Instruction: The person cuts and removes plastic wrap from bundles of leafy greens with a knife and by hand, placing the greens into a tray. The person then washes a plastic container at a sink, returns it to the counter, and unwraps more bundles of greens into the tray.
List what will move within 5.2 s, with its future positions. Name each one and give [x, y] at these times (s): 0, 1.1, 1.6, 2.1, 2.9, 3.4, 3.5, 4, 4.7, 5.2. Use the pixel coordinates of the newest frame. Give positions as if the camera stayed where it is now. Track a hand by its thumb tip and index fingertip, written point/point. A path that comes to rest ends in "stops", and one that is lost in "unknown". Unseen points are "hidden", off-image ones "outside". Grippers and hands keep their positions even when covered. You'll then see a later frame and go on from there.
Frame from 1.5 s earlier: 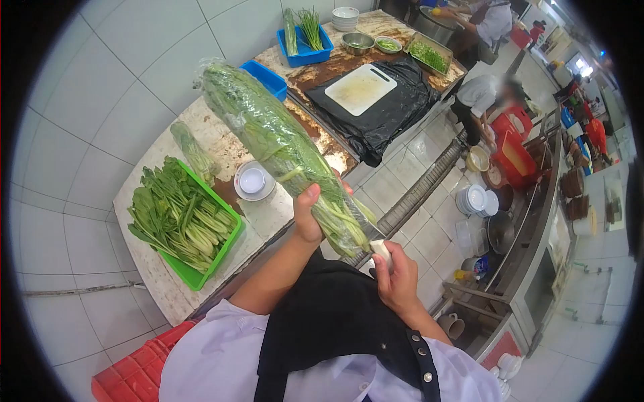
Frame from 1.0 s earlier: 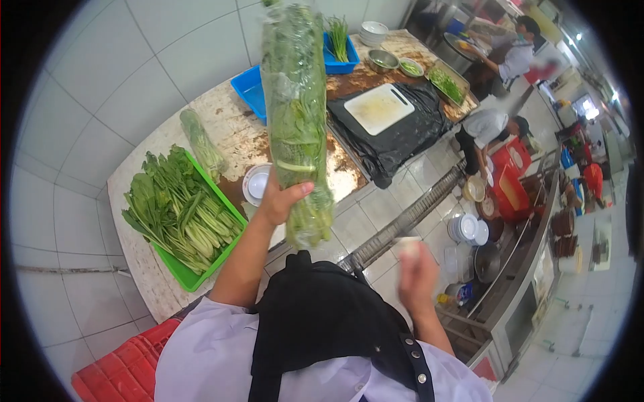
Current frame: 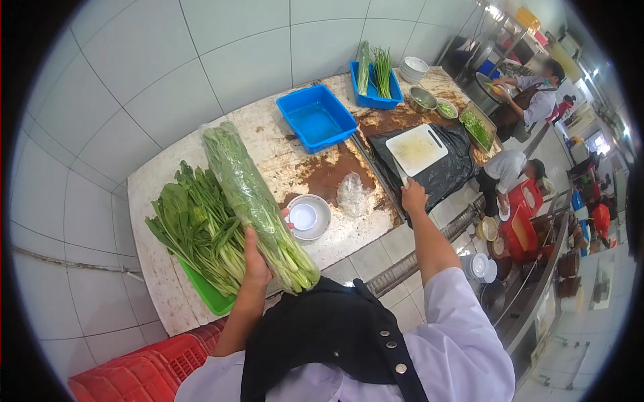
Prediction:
bundle of leafy greens: [256, 206] [381, 218] [461, 282] [484, 307] [455, 250] [456, 275] [460, 280] [468, 304] [476, 312] [462, 300]
clear plastic wrap sleeve: [248, 193] [380, 203] [471, 263] [498, 287] [464, 222] [476, 243] [481, 250] [489, 279] [485, 287] [472, 271]
left hand: [250, 225]/[273, 209] [377, 237]/[383, 229] [456, 292]/[453, 285] [481, 311]/[476, 312] [453, 247]/[447, 242] [459, 265]/[454, 274] [465, 272]/[457, 279] [469, 301]/[467, 308] [474, 322]/[474, 319] [469, 294]/[471, 299]
right hand: [405, 191]/[409, 180] [416, 266]/[415, 264] [463, 309]/[462, 309] [494, 318]/[491, 321] [473, 269]/[470, 270] [470, 276]/[471, 277] [478, 282]/[478, 281] [499, 292]/[497, 294] [457, 353]/[474, 328] [460, 340]/[453, 324]

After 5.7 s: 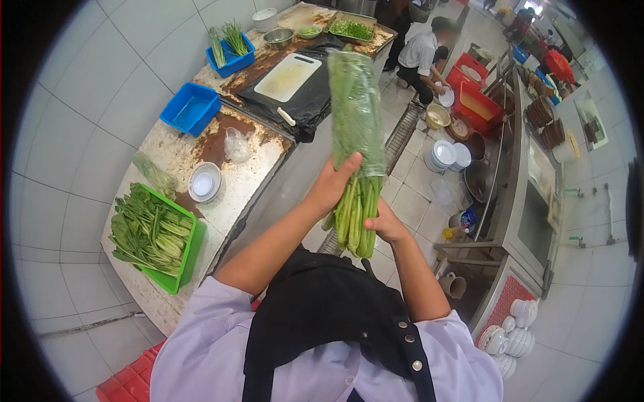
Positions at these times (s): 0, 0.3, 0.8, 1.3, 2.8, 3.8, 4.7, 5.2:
bundle of leafy greens: [357, 156] [384, 161] [426, 164] [403, 167] [337, 168] [191, 91] [216, 124] [238, 163]
clear plastic wrap sleeve: [356, 116] [386, 120] [438, 133] [405, 134] [318, 132] [166, 64] [185, 107] [100, 213]
left hand: [353, 153]/[365, 151] [382, 180]/[378, 159] [366, 204]/[367, 211] [380, 212]/[379, 191] [351, 166]/[353, 159] [152, 64]/[166, 62] [156, 106]/[160, 102] [66, 239]/[70, 233]
right hand: [364, 222]/[350, 188] [385, 218]/[365, 194] [405, 218]/[390, 191] [404, 227]/[386, 201] [344, 207]/[361, 178] [212, 125]/[212, 108] [234, 138]/[226, 133] [291, 156]/[263, 160]

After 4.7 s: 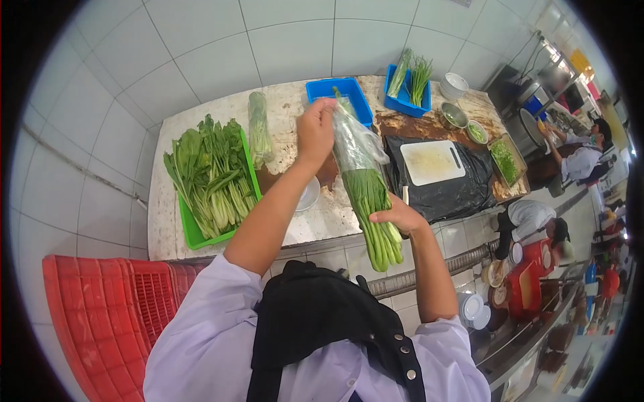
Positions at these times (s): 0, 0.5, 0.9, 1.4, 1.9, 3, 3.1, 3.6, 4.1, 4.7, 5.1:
bundle of leafy greens: [363, 183] [350, 235] [310, 157] [237, 164] [221, 161] [231, 165] [226, 168] [225, 157] [233, 164] [242, 175] [242, 175]
clear plastic wrap sleeve: [354, 139] [181, 132] [148, 228] [193, 257] [198, 223] [203, 228] [204, 228] [201, 221] [187, 179] [310, 191] [347, 185]
left hand: [329, 105]/[335, 103] [128, 125]/[137, 120] [103, 220]/[111, 211] [180, 229]/[186, 233] [213, 179]/[207, 174] [222, 210]/[215, 187] [223, 212]/[217, 187] [222, 184]/[223, 166] [163, 151]/[164, 140] [296, 173]/[300, 166] [278, 138]/[269, 122]
right hand: [369, 219]/[362, 195] [395, 280]/[370, 252] [309, 207]/[303, 182] [229, 187]/[243, 168] [223, 203]/[216, 181] [218, 136]/[229, 135] [203, 140]/[211, 135] [212, 176]/[215, 156] [227, 210]/[232, 186] [316, 181]/[317, 170] [351, 194]/[347, 180]

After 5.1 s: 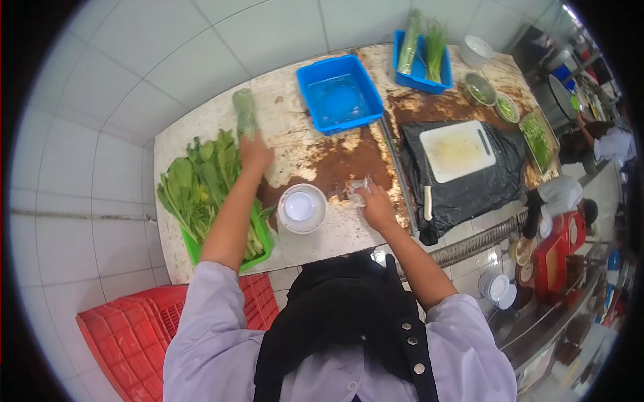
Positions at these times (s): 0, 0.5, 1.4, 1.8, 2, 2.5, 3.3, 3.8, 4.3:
white-handled knife: [428, 190] [428, 190] [428, 190] [428, 190] [428, 190] [428, 190] [428, 189] [420, 190] [395, 252]
plastic-wrapped bundle of pale-stemmed greens: [249, 131] [250, 133] [261, 131] [252, 110] [237, 103] [254, 159] [169, 224] [156, 246] [234, 237]
clear plastic wrap sleeve: [359, 191] [400, 229] [368, 218] [388, 191] [385, 182] [339, 171] stops
crumpled clear plastic wrap: [359, 191] [400, 229] [368, 218] [389, 191] [385, 182] [339, 171] stops
left hand: [271, 148]/[257, 131] [266, 138]/[240, 117] [269, 129]/[247, 131] [257, 100]/[243, 105] [246, 100]/[236, 99] [243, 167]/[261, 152] [140, 241]/[160, 210] [153, 245]/[162, 231] [213, 266]/[265, 252]
right hand: [363, 207]/[358, 191] [396, 226]/[397, 226] [371, 213]/[369, 206] [389, 196]/[398, 178] [391, 187]/[406, 178] [357, 203]/[353, 186] [420, 214]/[432, 208] [421, 214]/[424, 213] [384, 280]/[382, 277]

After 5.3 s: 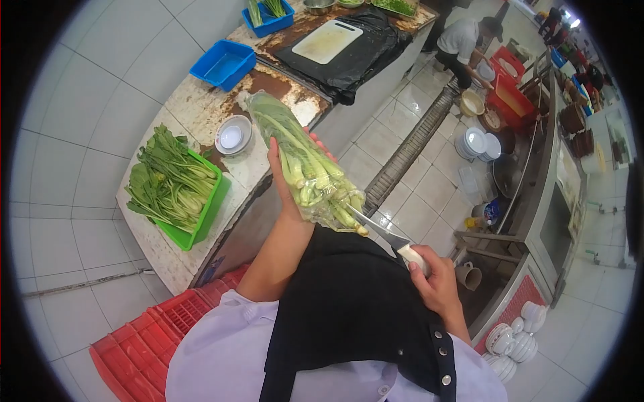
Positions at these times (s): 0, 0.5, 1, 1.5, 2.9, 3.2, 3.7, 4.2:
white-handled knife: [394, 241] [411, 260] [404, 254] [391, 253] [401, 248] [402, 249] [412, 244] [405, 241]
plastic-wrapped bundle of pale-stemmed greens: [302, 164] [327, 180] [314, 183] [291, 173] [301, 170] [309, 166] [301, 156] [310, 163]
left hand: [270, 140]/[303, 131] [293, 155]/[330, 144] [280, 170]/[321, 147] [268, 174]/[299, 139] [285, 164]/[308, 141] [294, 164]/[320, 143] [298, 158]/[333, 151] [321, 191]/[344, 165]
right hand: [410, 266]/[411, 252] [427, 278]/[425, 267] [419, 273]/[417, 263] [406, 277]/[404, 265] [412, 270]/[414, 257] stops

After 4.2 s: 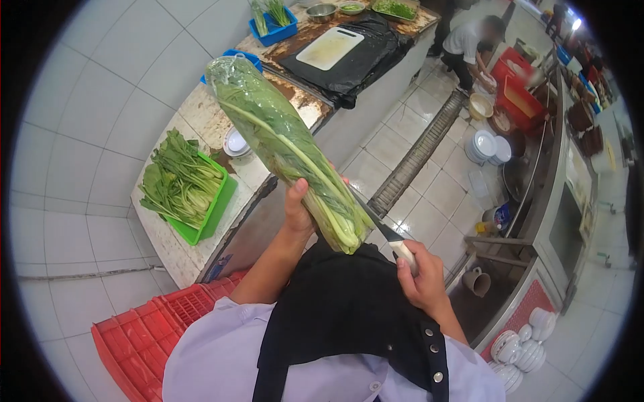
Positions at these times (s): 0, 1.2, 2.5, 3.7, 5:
white-handled knife: [388, 233] [386, 248] [376, 223] [291, 125] hidden
plastic-wrapped bundle of pale-stemmed greens: [290, 156] [272, 158] [295, 149] [187, 155] [246, 135]
left hand: [297, 179]/[325, 159] [243, 162]/[289, 130] [312, 178]/[338, 165] [169, 165]/[200, 143] [227, 132]/[267, 117]
right hand: [398, 261]/[400, 246] [401, 269]/[399, 256] [383, 245]/[385, 234] [292, 135]/[300, 130] [306, 113]/[300, 125]

